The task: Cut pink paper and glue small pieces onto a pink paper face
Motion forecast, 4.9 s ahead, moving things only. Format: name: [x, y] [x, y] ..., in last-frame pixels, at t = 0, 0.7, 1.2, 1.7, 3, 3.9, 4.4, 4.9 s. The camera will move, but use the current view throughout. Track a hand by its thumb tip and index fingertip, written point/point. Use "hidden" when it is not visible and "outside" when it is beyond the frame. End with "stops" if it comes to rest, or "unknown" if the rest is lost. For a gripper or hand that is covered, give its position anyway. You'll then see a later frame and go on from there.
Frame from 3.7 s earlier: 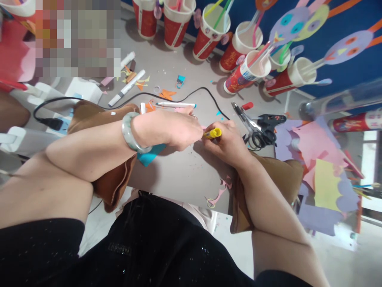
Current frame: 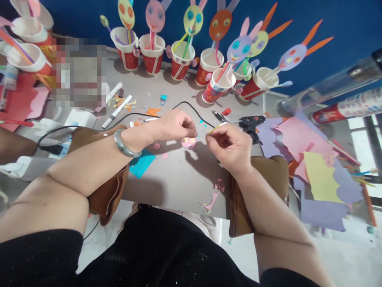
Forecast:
small purple paper mouth: [195, 137] [197, 141] [191, 145] stops
right hand: [205, 137]/[210, 137] [195, 141]/[199, 145] [187, 145]/[198, 151] [185, 147]/[194, 151] [191, 147]/[195, 149] [195, 147]/[195, 147] [191, 148]/[193, 149] [191, 148]/[193, 149]

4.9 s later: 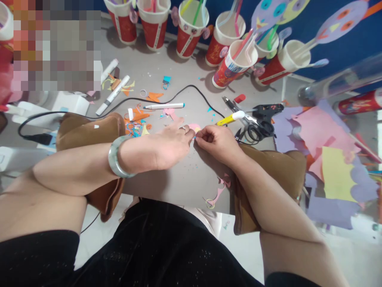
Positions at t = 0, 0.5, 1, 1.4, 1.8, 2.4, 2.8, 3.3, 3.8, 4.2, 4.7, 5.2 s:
left hand: [176, 147]/[182, 144] [175, 147]/[183, 143] [176, 149]/[184, 142] [171, 152]/[174, 151] [171, 149]/[176, 150] [166, 149]/[178, 150] [165, 146]/[177, 147] [166, 146]/[177, 148] [168, 144]/[179, 147] [166, 145]/[181, 146] [167, 142]/[178, 145] [165, 144]/[177, 145]
right hand: [197, 139]/[198, 141] [197, 138]/[199, 141] [197, 137]/[200, 140] [197, 137]/[200, 140] [198, 137]/[199, 139] [203, 137]/[196, 138] [201, 138]/[193, 139] [207, 141]/[198, 140] stops

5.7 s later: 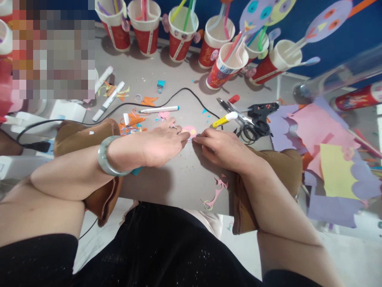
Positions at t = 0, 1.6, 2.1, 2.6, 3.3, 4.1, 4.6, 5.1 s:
left hand: [162, 146]/[172, 148] [159, 146]/[171, 148] [162, 144]/[175, 147] [170, 126]/[171, 133] [168, 135]/[171, 140] [172, 137]/[179, 138] [171, 143]/[189, 144] [169, 137]/[184, 139]
right hand: [204, 145]/[194, 143] [203, 146]/[192, 146] [200, 146]/[194, 147] [204, 138]/[201, 138] [199, 146]/[189, 139] [200, 141]/[201, 143] [219, 128]/[219, 132] [232, 122]/[235, 124]

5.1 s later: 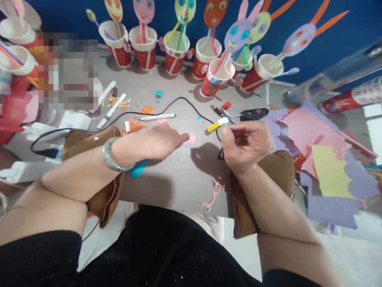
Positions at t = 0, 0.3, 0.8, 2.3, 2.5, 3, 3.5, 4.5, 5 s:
left hand: [167, 141]/[182, 143] [167, 144]/[182, 146] [169, 140]/[178, 144] [163, 140]/[170, 134] [165, 129]/[170, 129] [177, 110]/[179, 113] [173, 109]/[179, 111] [173, 112]/[181, 114] [173, 114]/[180, 115]
right hand: [222, 127]/[226, 129] [224, 127]/[227, 129] [228, 126]/[231, 129] [283, 129]/[254, 123] [282, 130]/[254, 123] [266, 129]/[243, 127] [264, 127]/[242, 129] [265, 124]/[248, 124] [263, 123]/[251, 123]

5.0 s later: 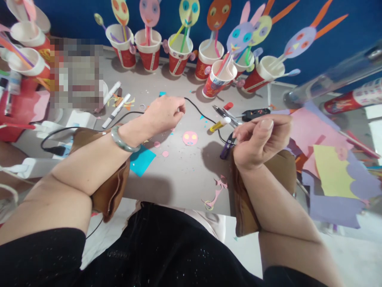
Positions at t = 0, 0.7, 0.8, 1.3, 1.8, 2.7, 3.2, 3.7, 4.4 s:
left hand: [177, 114]/[183, 115] [178, 116]/[183, 117] [178, 117]/[183, 117] [178, 117]/[182, 117] [177, 116]/[181, 116] [177, 117]/[182, 117] [175, 116]/[181, 117] [170, 125]/[176, 123] [169, 123]/[170, 122]
right hand: [265, 122]/[253, 122] [259, 120]/[250, 122] [258, 121]/[251, 123] [255, 121]/[247, 123] [254, 120]/[246, 124] [247, 121]/[240, 126] [243, 121]/[238, 126] [237, 122]/[234, 125] [234, 122]/[231, 126]

